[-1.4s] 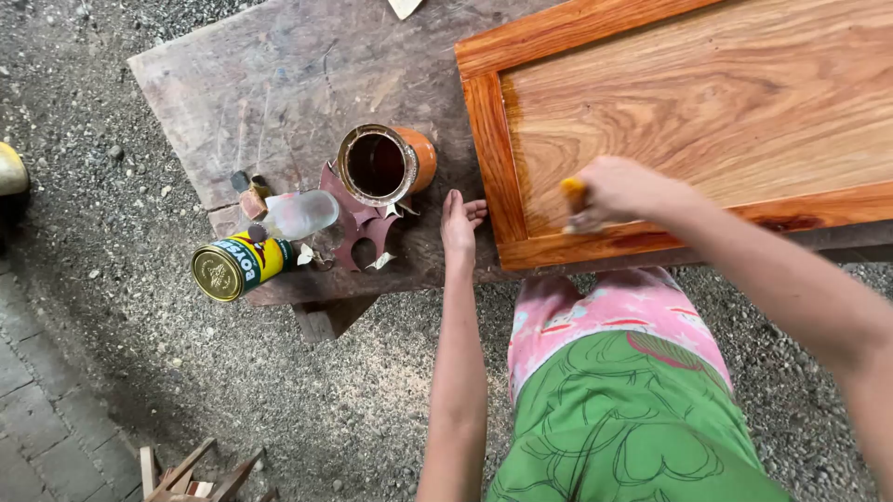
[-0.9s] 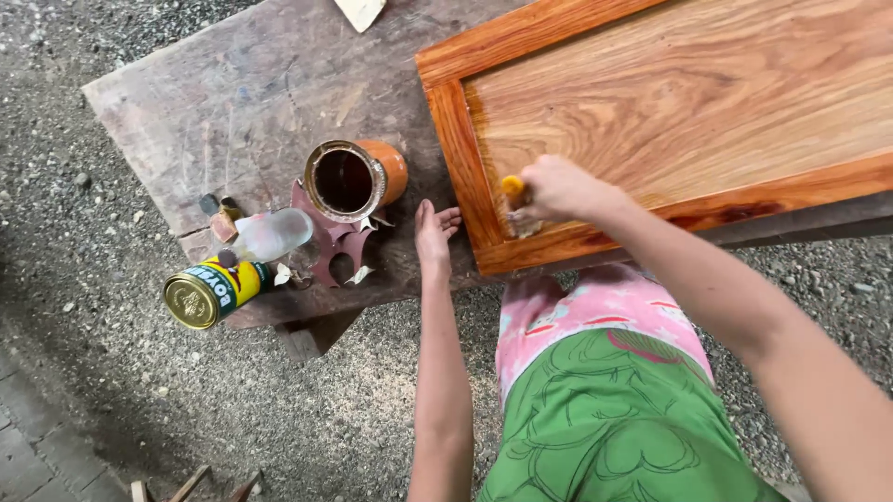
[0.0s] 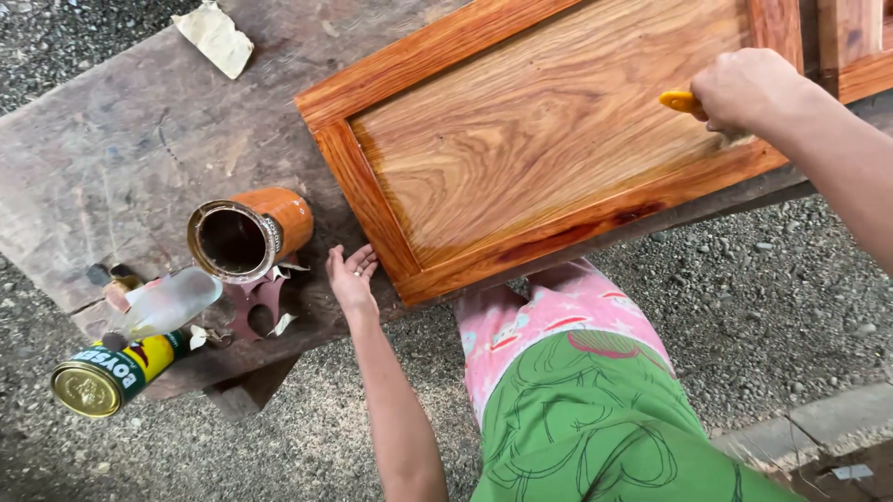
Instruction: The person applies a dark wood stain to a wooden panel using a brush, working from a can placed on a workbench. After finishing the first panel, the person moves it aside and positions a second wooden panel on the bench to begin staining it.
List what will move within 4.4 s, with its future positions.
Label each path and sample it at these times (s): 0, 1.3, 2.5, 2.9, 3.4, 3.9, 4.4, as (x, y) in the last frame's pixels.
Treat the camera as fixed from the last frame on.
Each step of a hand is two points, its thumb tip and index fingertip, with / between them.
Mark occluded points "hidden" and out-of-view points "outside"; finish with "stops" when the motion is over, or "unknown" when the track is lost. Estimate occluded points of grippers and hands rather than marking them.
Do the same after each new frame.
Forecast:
yellow-handled paintbrush: (702, 112) (714, 124) (496, 195) (787, 81) (779, 69) outside outside
left hand: (332, 253)/(342, 246) (329, 246)/(341, 241) (331, 250)/(338, 243) (330, 240)/(340, 234) (329, 239)/(338, 233) (322, 227)/(333, 225) (325, 231)/(334, 228)
right hand: (718, 115)/(718, 117) (723, 129)/(730, 119) (491, 210)/(512, 193) (753, 88)/(778, 84) (751, 82)/(773, 77) outside outside

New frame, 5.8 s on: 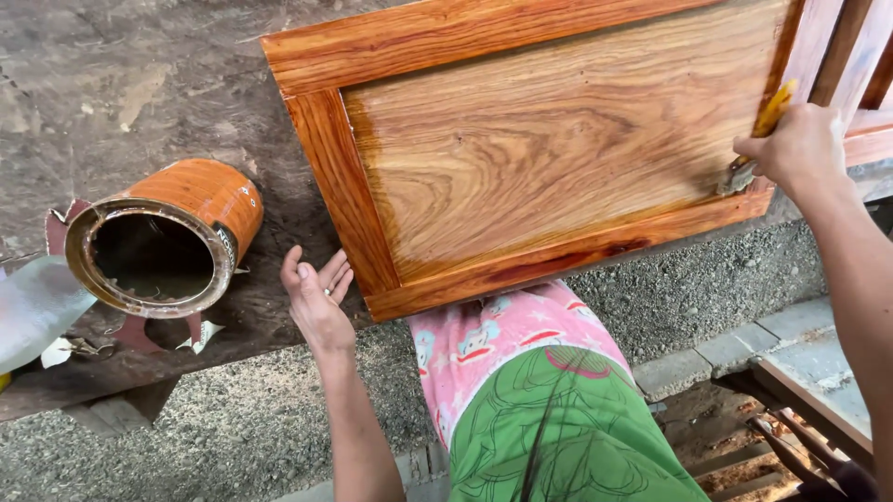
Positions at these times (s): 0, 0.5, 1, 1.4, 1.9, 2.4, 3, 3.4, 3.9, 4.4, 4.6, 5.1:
yellow-handled paintbrush: (758, 137) (775, 142) (754, 191) (774, 82) (822, 68) (821, 77) (500, 133) (433, 146) (607, 95) (792, 63) (536, 86) (693, 53)
left hand: (298, 268)/(302, 247) (299, 267)/(303, 246) (302, 267)/(302, 246) (303, 265)/(303, 246) (301, 266)/(305, 249) (309, 264)/(324, 241) (311, 266)/(341, 245) (308, 264)/(341, 244) (315, 261)/(343, 243) stops
right hand: (736, 147)/(760, 146) (756, 145)/(778, 132) (742, 189)/(746, 205) (756, 64)/(763, 81) (835, 51)/(832, 74) (831, 46)/(826, 65) (496, 119)/(502, 128) (423, 128)/(435, 136) (610, 79)/(612, 96) (824, 26)/(781, 44) (509, 72)/(517, 86) (677, 30)/(685, 52)

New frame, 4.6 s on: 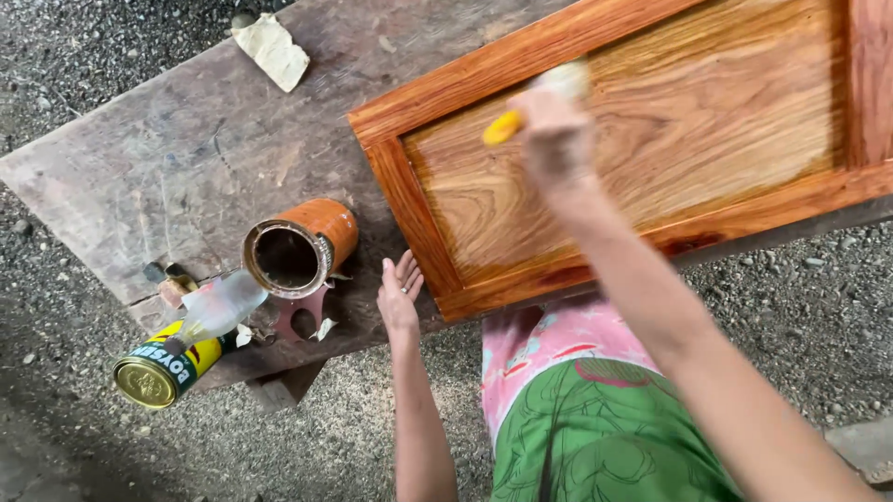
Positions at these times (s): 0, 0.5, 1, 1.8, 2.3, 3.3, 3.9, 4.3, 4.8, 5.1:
yellow-handled paintbrush: (534, 106) (685, 45) (434, 151) (571, 184) (518, 263) (502, 163) (432, 168) (600, 97) (431, 149) (667, 46)
left hand: (384, 263)/(410, 253) (381, 262)/(407, 252) (381, 263)/(406, 252) (394, 275)/(399, 265) (398, 312)/(411, 307) (367, 346)/(397, 336) (396, 284)/(395, 272) (408, 260)/(407, 249) stops
right hand: (508, 100)/(519, 109) (661, 30)/(680, 46) (415, 152)/(423, 151) (564, 178)/(564, 176) (500, 271)/(501, 264) (482, 155)/(488, 153) (424, 171)/(424, 172) (601, 95)/(601, 108) (420, 155)/(427, 146) (653, 30)/(657, 42)

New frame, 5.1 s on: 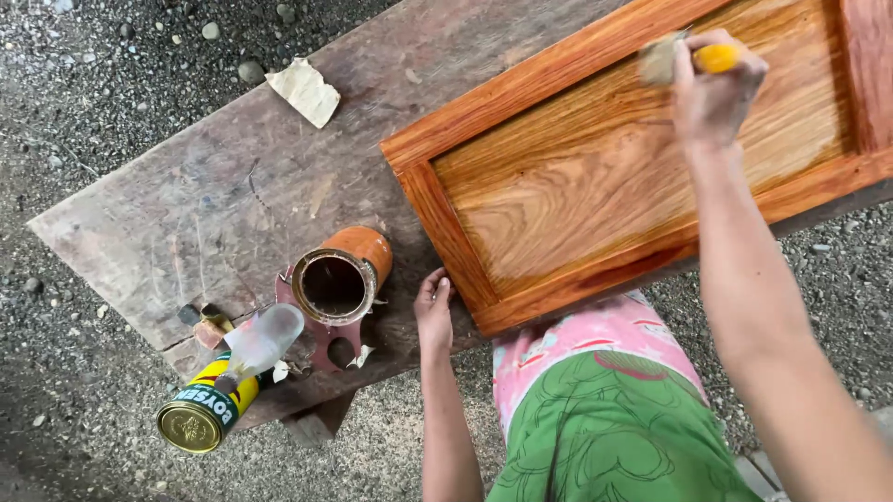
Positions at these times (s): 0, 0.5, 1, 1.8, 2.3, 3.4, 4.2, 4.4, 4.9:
yellow-handled paintbrush: (688, 60) (623, 104) outside (764, 40) (554, 150) (600, 155) (596, 158) (689, 104) (745, 42)
right hand: (674, 47)/(678, 57) (607, 101)/(607, 100) outside/(802, 0) (733, 35)/(755, 40) (543, 162)/(551, 149) (588, 159)/(600, 160) (596, 165)/(604, 164) (667, 102)/(678, 104) (784, 35)/(772, 23)

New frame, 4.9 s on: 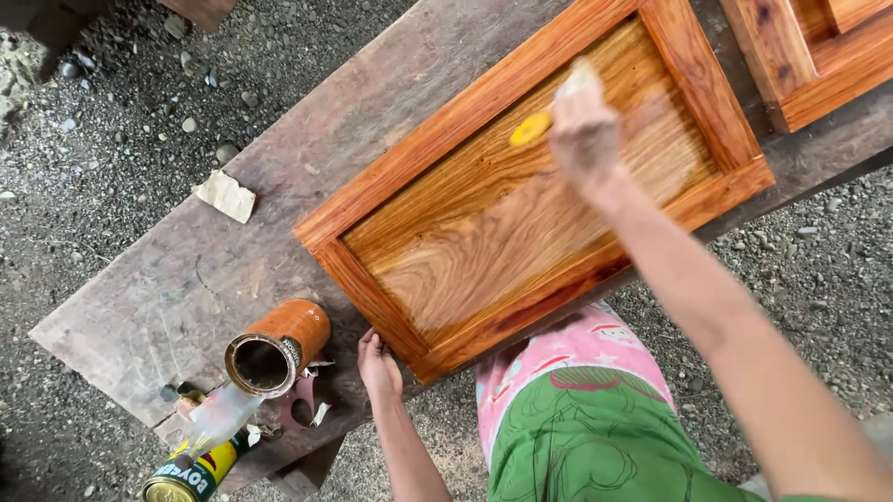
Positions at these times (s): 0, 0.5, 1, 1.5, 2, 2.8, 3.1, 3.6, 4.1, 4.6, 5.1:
yellow-handled paintbrush: (555, 106) (645, 64) (625, 115) (501, 217) (626, 163) (480, 235) (631, 143) (584, 166) (527, 192) (556, 158) (636, 193)
right hand: (583, 97)/(574, 86) (637, 58)/(642, 71) (623, 118)/(632, 112) (505, 223)/(508, 228) (614, 160)/(621, 177) (470, 241)/(481, 243) (609, 144)/(617, 150) (588, 177)/(588, 177) (514, 193)/(522, 200) (558, 151)/(569, 150) (608, 188)/(618, 189)

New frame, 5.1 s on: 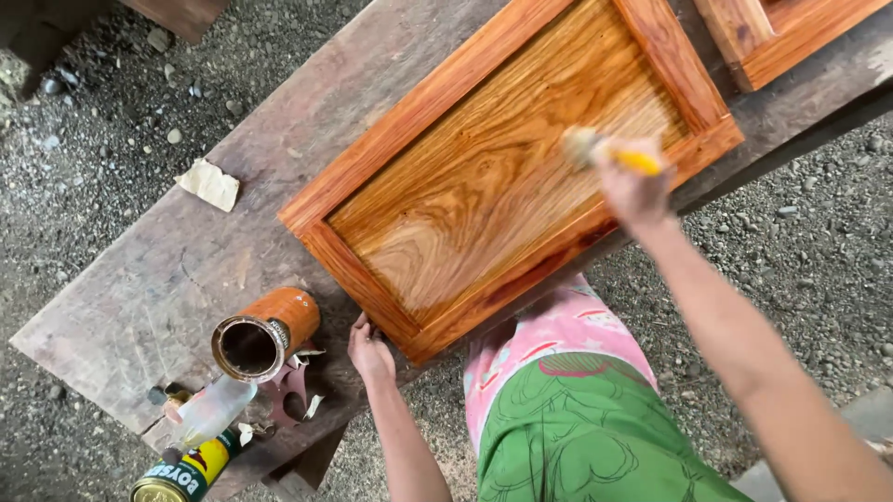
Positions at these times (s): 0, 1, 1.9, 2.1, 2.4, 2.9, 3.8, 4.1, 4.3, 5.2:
yellow-handled paintbrush: (613, 155) (613, 95) (542, 232) (455, 298) (535, 246) (695, 128) (492, 272) (635, 179) (683, 139) (532, 193)
right hand: (586, 152)/(595, 152) (626, 95)/(623, 87) (540, 231)/(545, 237) (450, 297)/(453, 293) (523, 252)/(528, 245) (689, 127)/(691, 118) (484, 282)/(481, 269) (611, 192)/(611, 180) (683, 154)/(674, 145) (532, 205)/(532, 201)

